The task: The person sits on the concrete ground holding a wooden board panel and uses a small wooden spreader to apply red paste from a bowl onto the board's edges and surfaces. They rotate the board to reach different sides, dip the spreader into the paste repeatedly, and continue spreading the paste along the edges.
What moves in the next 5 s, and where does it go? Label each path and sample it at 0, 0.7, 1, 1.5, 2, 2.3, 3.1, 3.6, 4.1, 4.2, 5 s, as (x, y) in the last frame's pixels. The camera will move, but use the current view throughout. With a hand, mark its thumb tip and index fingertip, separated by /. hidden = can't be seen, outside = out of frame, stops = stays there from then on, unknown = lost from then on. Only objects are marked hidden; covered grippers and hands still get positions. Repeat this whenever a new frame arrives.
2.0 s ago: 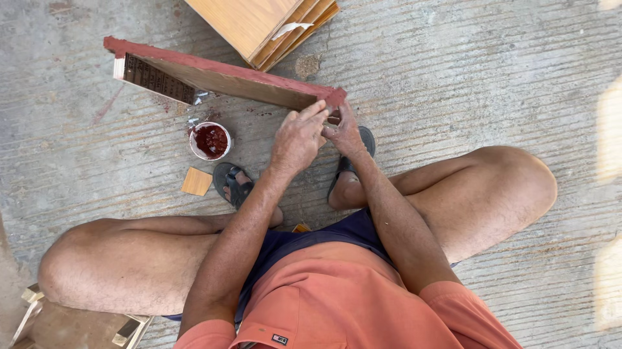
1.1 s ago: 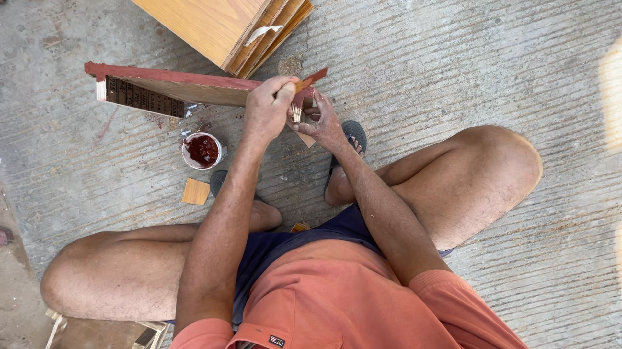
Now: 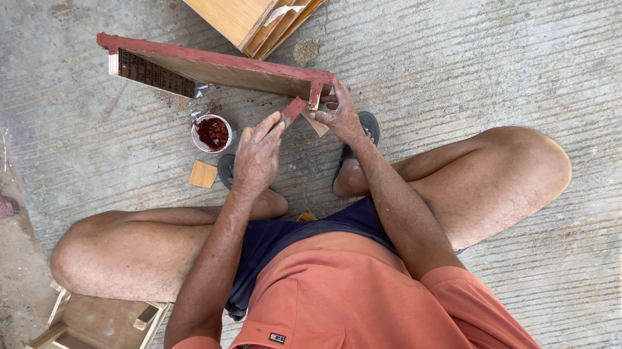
wooden panel with side rails and red-coated edge: (218, 71) (214, 68) (215, 68) (212, 66) (209, 66) (207, 68) (209, 69) (208, 70) (206, 70) (206, 71) (201, 69)
small flat wooden spreader: (285, 117) (294, 105) (269, 109) (300, 87) (296, 102) (298, 105) (282, 112) (296, 123) (295, 123) (294, 115) (287, 107)
left hand: (279, 142)/(282, 124) (281, 102)/(283, 103) (255, 116)/(258, 113) (289, 104)/(298, 90) (280, 115)/(291, 105) (286, 122)/(295, 110) (271, 124)/(279, 112) (281, 131)/(290, 118) (281, 133)/(288, 121) (281, 128)/(287, 114) (273, 121)/(282, 109)

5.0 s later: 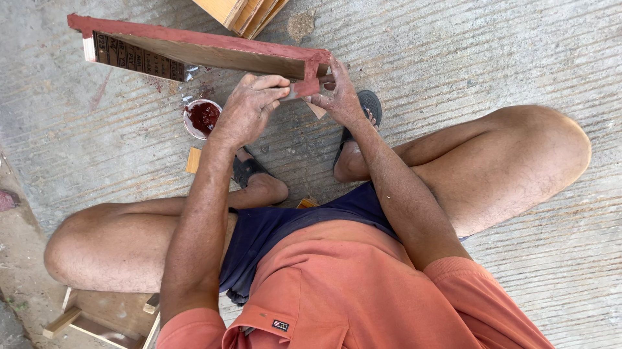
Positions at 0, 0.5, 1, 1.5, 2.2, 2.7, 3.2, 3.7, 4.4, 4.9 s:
wooden panel with side rails and red-coated edge: (199, 51) (224, 56) (226, 60) (230, 58) (224, 55) (224, 55) (223, 53) (221, 53) (245, 57) (249, 57)
small flat wooden spreader: (294, 90) (284, 79) (294, 83) (302, 90) (293, 97) (315, 109) (312, 113) (297, 79) (276, 100) (294, 97)
left hand: (278, 106)/(287, 92) (276, 90)/(282, 73) (286, 92)/(295, 75) (299, 115)/(297, 93) (288, 124)/(282, 103) (312, 128)/(308, 107) (306, 133)/(302, 112) (286, 100)/(287, 76) (278, 119)/(270, 99) (290, 120)/(286, 100)
right hand: (303, 99)/(328, 51) (303, 92)/(322, 53) (299, 94)/(318, 58) (303, 93)/(320, 60) (304, 94)/(320, 56) (315, 65)/(321, 58) (307, 92)/(323, 57) (306, 98)/(323, 58) (314, 94)/(329, 57) (313, 93)/(323, 60)

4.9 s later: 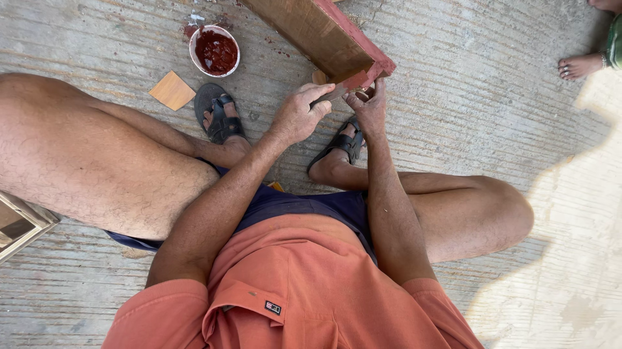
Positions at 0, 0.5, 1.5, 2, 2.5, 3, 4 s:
wooden panel with side rails and red-coated edge: (306, 27) (314, 32) (320, 33) (301, 11) outside outside hidden
small flat wooden spreader: (340, 89) (322, 88) (313, 73) (301, 71) (177, 13) (144, 23) (124, 29)
left hand: (327, 107)/(329, 88) (311, 104)/(314, 87) (306, 91)/(305, 75) (295, 85)/(293, 69) (172, 57)/(173, 23) (126, 48)/(150, 29) (118, 51)/(133, 38)
right hand: (345, 94)/(366, 72) (348, 93)/(367, 72) (343, 86)/(365, 72) (334, 80)/(370, 63) (279, 48)/(338, 5) (237, 33)/outside unknown

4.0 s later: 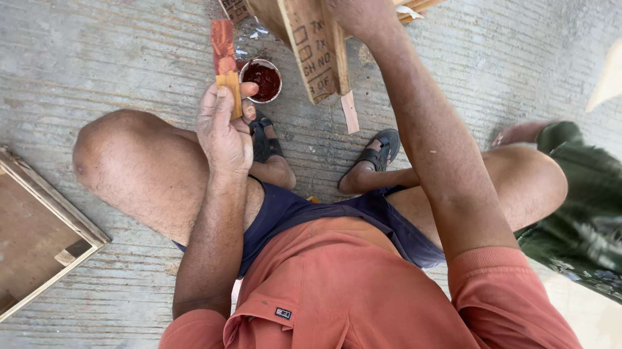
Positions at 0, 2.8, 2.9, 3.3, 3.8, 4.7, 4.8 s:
wooden panel with side rails and red-coated edge: hidden hidden hidden hidden (287, 18) outside outside
small flat wooden spreader: (226, 70) (229, 69) (229, 69) (229, 67) (219, 54) (236, 52) (234, 53)
left hand: (221, 88)/(231, 77) (214, 87)/(230, 75) (214, 88)/(230, 76) (215, 86)/(230, 75) (227, 76)/(231, 61) (241, 72)/(257, 64) (240, 73)/(255, 64)

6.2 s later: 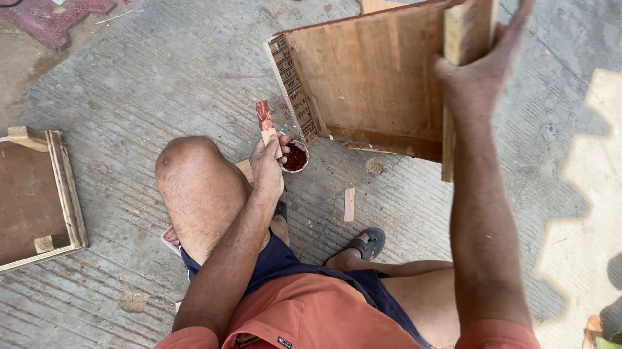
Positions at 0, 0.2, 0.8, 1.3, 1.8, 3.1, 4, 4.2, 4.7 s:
wooden panel with side rails and red-coated edge: (374, 85) (444, 88) (615, 213) outside outside (588, 313) (482, 324) (492, 318) (500, 329)
small flat wooden spreader: (267, 128) (288, 141) (376, 152) (447, 198) (479, 238) (576, 235) hidden hidden hidden
left hand: (273, 137)/(278, 135) (293, 144)/(299, 143) (375, 164)/(383, 166) (437, 217)/(446, 224) (465, 254)/(468, 255) (546, 249)/(537, 234) unknown
right hand: (450, 75)/(537, 11) (562, 111)/outside outside outside outside outside outside outside outside

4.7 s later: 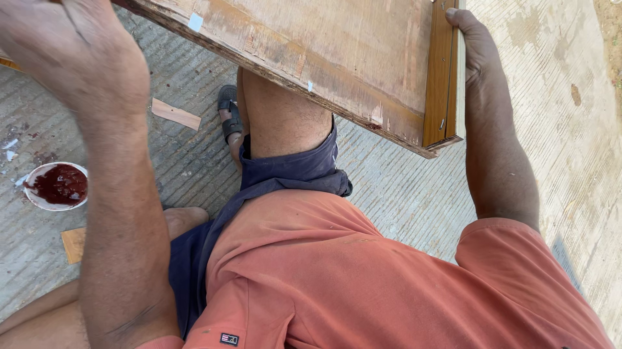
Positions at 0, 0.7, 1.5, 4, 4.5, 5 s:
wooden panel with side rails and red-coated edge: (326, 44) (347, 50) (326, 9) hidden hidden outside
small flat wooden spreader: hidden hidden (298, 21) outside (14, 183) (34, 183)
left hand: outside (278, 18)/(265, 8) (294, 59)/(279, 25) (32, 172)/(21, 168) (9, 188)/outside (27, 178)/(23, 183)
right hand: (454, 16)/(439, 16) (469, 25)/(466, 4) (485, 66)/(435, 56) unknown

